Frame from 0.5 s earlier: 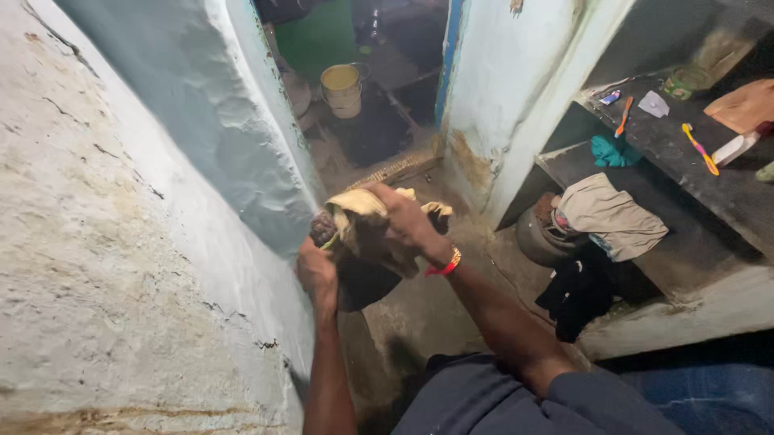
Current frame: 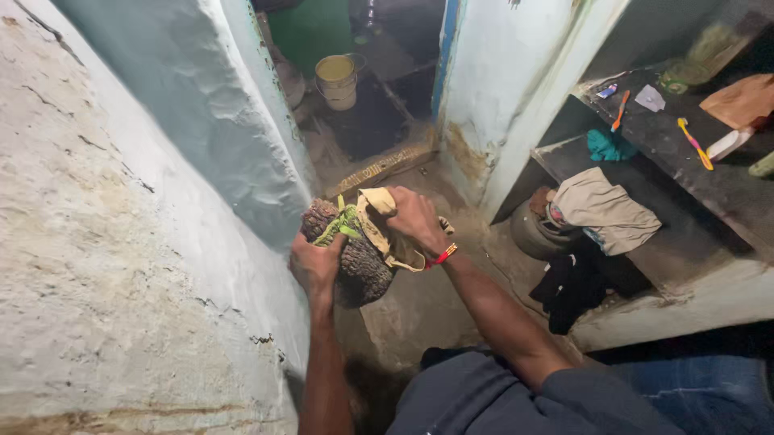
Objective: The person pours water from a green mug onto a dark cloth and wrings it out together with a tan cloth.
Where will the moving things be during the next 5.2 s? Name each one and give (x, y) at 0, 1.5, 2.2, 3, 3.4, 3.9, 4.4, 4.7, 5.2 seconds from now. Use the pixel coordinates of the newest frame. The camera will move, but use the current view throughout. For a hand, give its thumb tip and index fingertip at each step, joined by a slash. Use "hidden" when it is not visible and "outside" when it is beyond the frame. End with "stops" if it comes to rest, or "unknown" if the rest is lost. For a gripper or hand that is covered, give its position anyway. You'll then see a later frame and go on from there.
dark knitted item with green laces: (351, 251) (350, 240) (353, 251) (351, 238) (342, 233) (355, 243) (358, 250) (359, 245) (361, 255)
tan cloth: (385, 225) (389, 221) (379, 222) (399, 212) (395, 244) (403, 221) (405, 225) (401, 219) (386, 226)
left hand: (346, 232)/(322, 218) (337, 241)/(327, 211) (351, 239)/(336, 211) (332, 232)/(316, 211) (317, 235)/(307, 212) (330, 229)/(332, 216) (335, 247)/(336, 217) (345, 249)/(321, 200) (344, 256)/(324, 207)
right hand: (385, 214)/(381, 193) (388, 216)/(379, 194) (373, 207)/(368, 191) (397, 212)/(392, 186) (389, 226)/(384, 207) (412, 221)/(391, 178) (408, 225)/(386, 186) (395, 223)/(383, 182) (370, 233)/(372, 196)

